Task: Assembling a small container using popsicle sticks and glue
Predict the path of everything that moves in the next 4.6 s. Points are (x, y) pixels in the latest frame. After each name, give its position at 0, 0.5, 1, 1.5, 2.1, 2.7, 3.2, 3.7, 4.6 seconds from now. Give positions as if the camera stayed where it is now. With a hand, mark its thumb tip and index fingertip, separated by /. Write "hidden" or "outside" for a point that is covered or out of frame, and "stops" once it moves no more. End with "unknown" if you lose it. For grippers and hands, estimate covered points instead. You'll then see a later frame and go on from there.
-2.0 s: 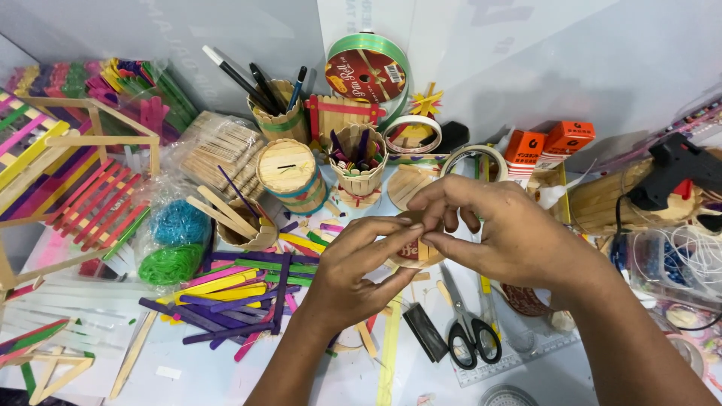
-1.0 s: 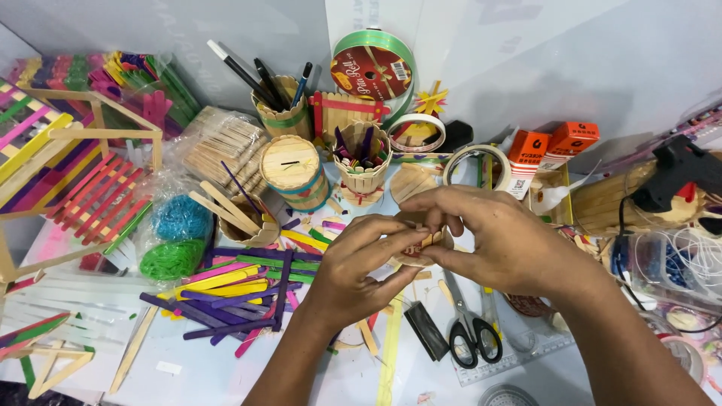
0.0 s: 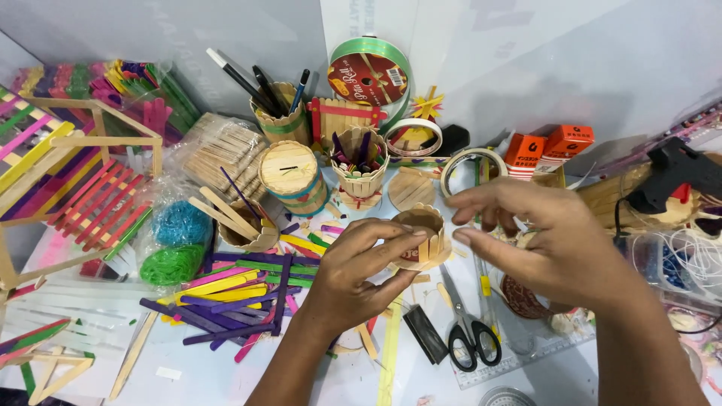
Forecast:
small paper cup container clad with popsicle sticks: (419, 237) (411, 231) (404, 225) (406, 226) stops
small white glue bottle: (548, 202) (548, 202) (548, 202) (551, 198) (552, 198) (527, 216) (525, 216) (508, 230) (509, 240)
left hand: (419, 266)/(418, 233) (409, 259)/(410, 228) (401, 251)/(401, 221) (406, 255)/(405, 223) (407, 256)/(408, 226) (409, 256)/(414, 229) stops
right hand: (462, 239)/(449, 206) (561, 183)/(560, 170) (561, 206)/(567, 218) (546, 201)/(564, 211) (540, 199)/(565, 225) (520, 222)/(544, 219) (521, 229)/(523, 204) (526, 225)/(507, 211) (539, 228)/(506, 223)

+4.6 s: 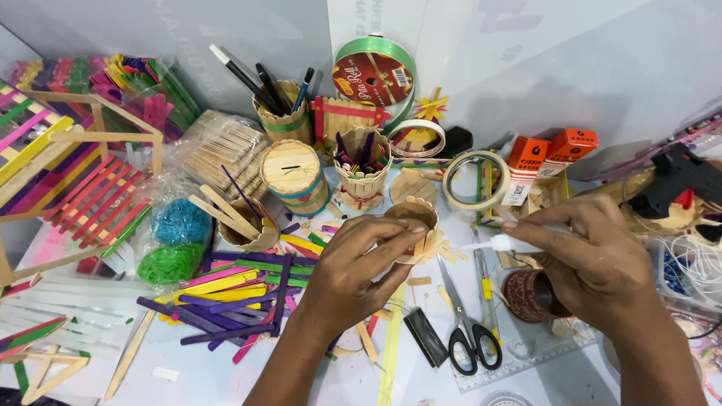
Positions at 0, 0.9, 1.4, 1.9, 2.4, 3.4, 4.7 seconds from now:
small paper cup container clad with popsicle sticks: (413, 230) (415, 231) (415, 231) (415, 230) (415, 231) (414, 232) (425, 238)
small white glue bottle: (516, 244) (516, 245) (516, 245) (519, 244) (525, 244) (575, 201) (527, 210)
left hand: (411, 255)/(418, 231) (414, 254)/(421, 233) (413, 255)/(421, 233) (413, 256)/(421, 232) (413, 255)/(421, 232) (412, 256)/(420, 234) (421, 264)/(431, 244)
right hand: (543, 231)/(510, 226) (547, 230)/(511, 227) (544, 231)/(511, 226) (539, 233)/(515, 225) (542, 237)/(522, 228) (556, 218)/(569, 195) (515, 216)/(533, 197)

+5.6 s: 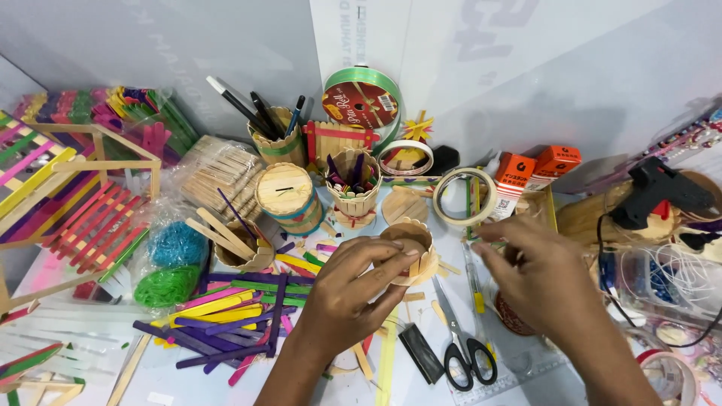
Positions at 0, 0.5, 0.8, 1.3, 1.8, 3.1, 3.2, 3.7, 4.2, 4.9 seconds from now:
small paper cup container clad with popsicle sticks: (408, 250) (403, 247) (403, 248) (402, 250) (402, 264) (399, 266) stops
short plain popsicle stick piece: (449, 268) (445, 266) (443, 264) (440, 262) (411, 267) (404, 276) (404, 276) stops
left hand: (406, 276)/(412, 252) (402, 272)/(406, 244) (400, 272)/(403, 240) (408, 277)/(398, 237) (418, 285)/(406, 232) (416, 293)/(388, 217) stops
right hand: (476, 252)/(474, 238) (450, 268)/(453, 272) (444, 266)/(443, 268) (451, 261)/(449, 256) (411, 266)/(410, 265) (413, 267)/(409, 265) (417, 265)/(410, 265) (409, 265)/(407, 262) (415, 262)/(407, 262) (404, 268)/(393, 259)

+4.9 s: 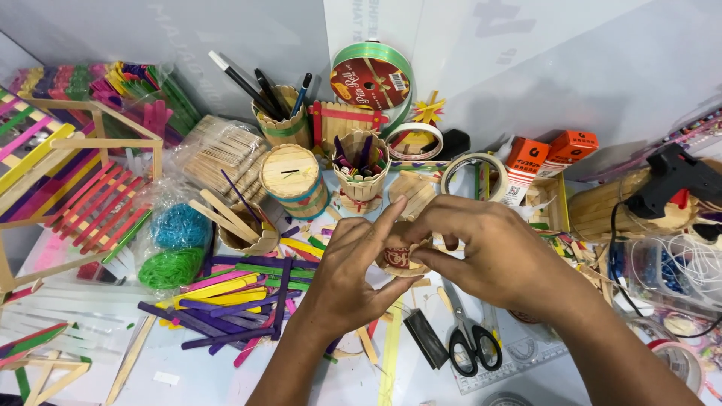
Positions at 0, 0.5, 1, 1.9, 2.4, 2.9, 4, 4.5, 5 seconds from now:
small paper cup container clad with popsicle sticks: (404, 249) (405, 248) (405, 248) (405, 243) (407, 242) (405, 242) (404, 237) stops
short plain popsicle stick piece: (414, 257) (413, 257) (414, 256) (409, 253) (408, 254) (408, 255) (396, 247) stops
left hand: (422, 277)/(398, 202) (422, 280)/(404, 208) (421, 280)/(403, 210) (418, 273)/(409, 222) (418, 269)/(412, 236) (417, 269)/(410, 238) (414, 264)/(397, 226) stops
right hand: (413, 255)/(402, 245) (421, 246)/(414, 241) (422, 248)/(416, 242) (426, 238)/(415, 228) (435, 233)/(421, 227) (420, 244)/(413, 235) (430, 245)/(407, 211) stops

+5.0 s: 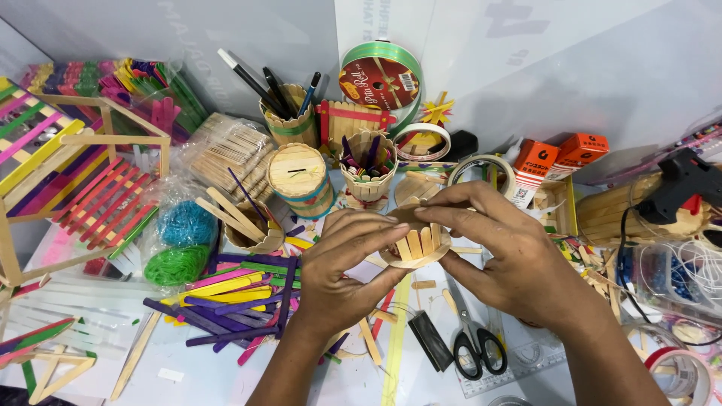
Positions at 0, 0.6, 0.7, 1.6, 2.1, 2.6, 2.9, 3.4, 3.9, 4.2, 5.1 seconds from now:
short plain popsicle stick piece: (404, 248) (415, 255) (416, 254) (412, 245) (413, 246) (434, 254) (435, 242) (423, 247) (417, 255) stops
left hand: (416, 263)/(404, 228) (421, 262)/(420, 235) (422, 262)/(421, 235) (416, 257)/(412, 228) (418, 257)/(407, 222) (418, 259)/(405, 217) (418, 260)/(406, 217) (423, 261)/(404, 208) (424, 268)/(379, 196) (421, 271)/(384, 196) (417, 267)/(399, 230)
right hand: (438, 247)/(418, 212) (435, 257)/(431, 208) (424, 264)/(422, 224) (408, 257)/(408, 229) (412, 251)/(411, 245) (451, 274)/(457, 268) (451, 258)/(453, 247) (421, 241)/(407, 241) (415, 239)/(407, 240) (417, 243)/(415, 246) (429, 231)/(410, 228)

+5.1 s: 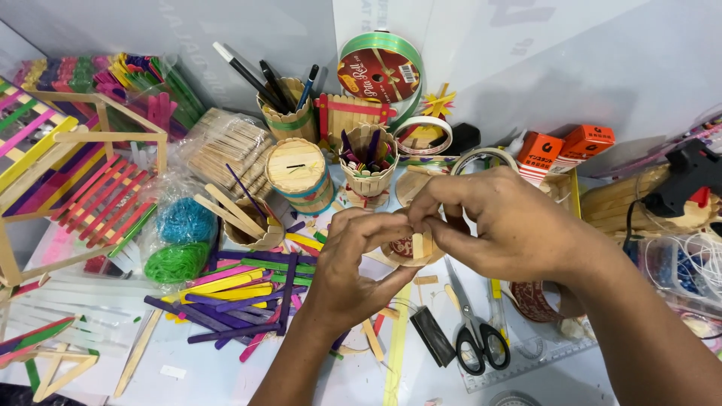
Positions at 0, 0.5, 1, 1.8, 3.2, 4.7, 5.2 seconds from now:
left hand: (419, 263)/(400, 226) (426, 262)/(414, 245) (426, 263)/(414, 243) (428, 264)/(415, 242) (433, 279)/(412, 227) (416, 259)/(421, 236) (416, 263)/(418, 237)
right hand: (430, 227)/(411, 224) (434, 228)/(409, 219) (425, 240)/(415, 231) (432, 241)/(420, 236) (447, 257)/(443, 217) (534, 223)/(528, 178) (562, 207)/(556, 193)

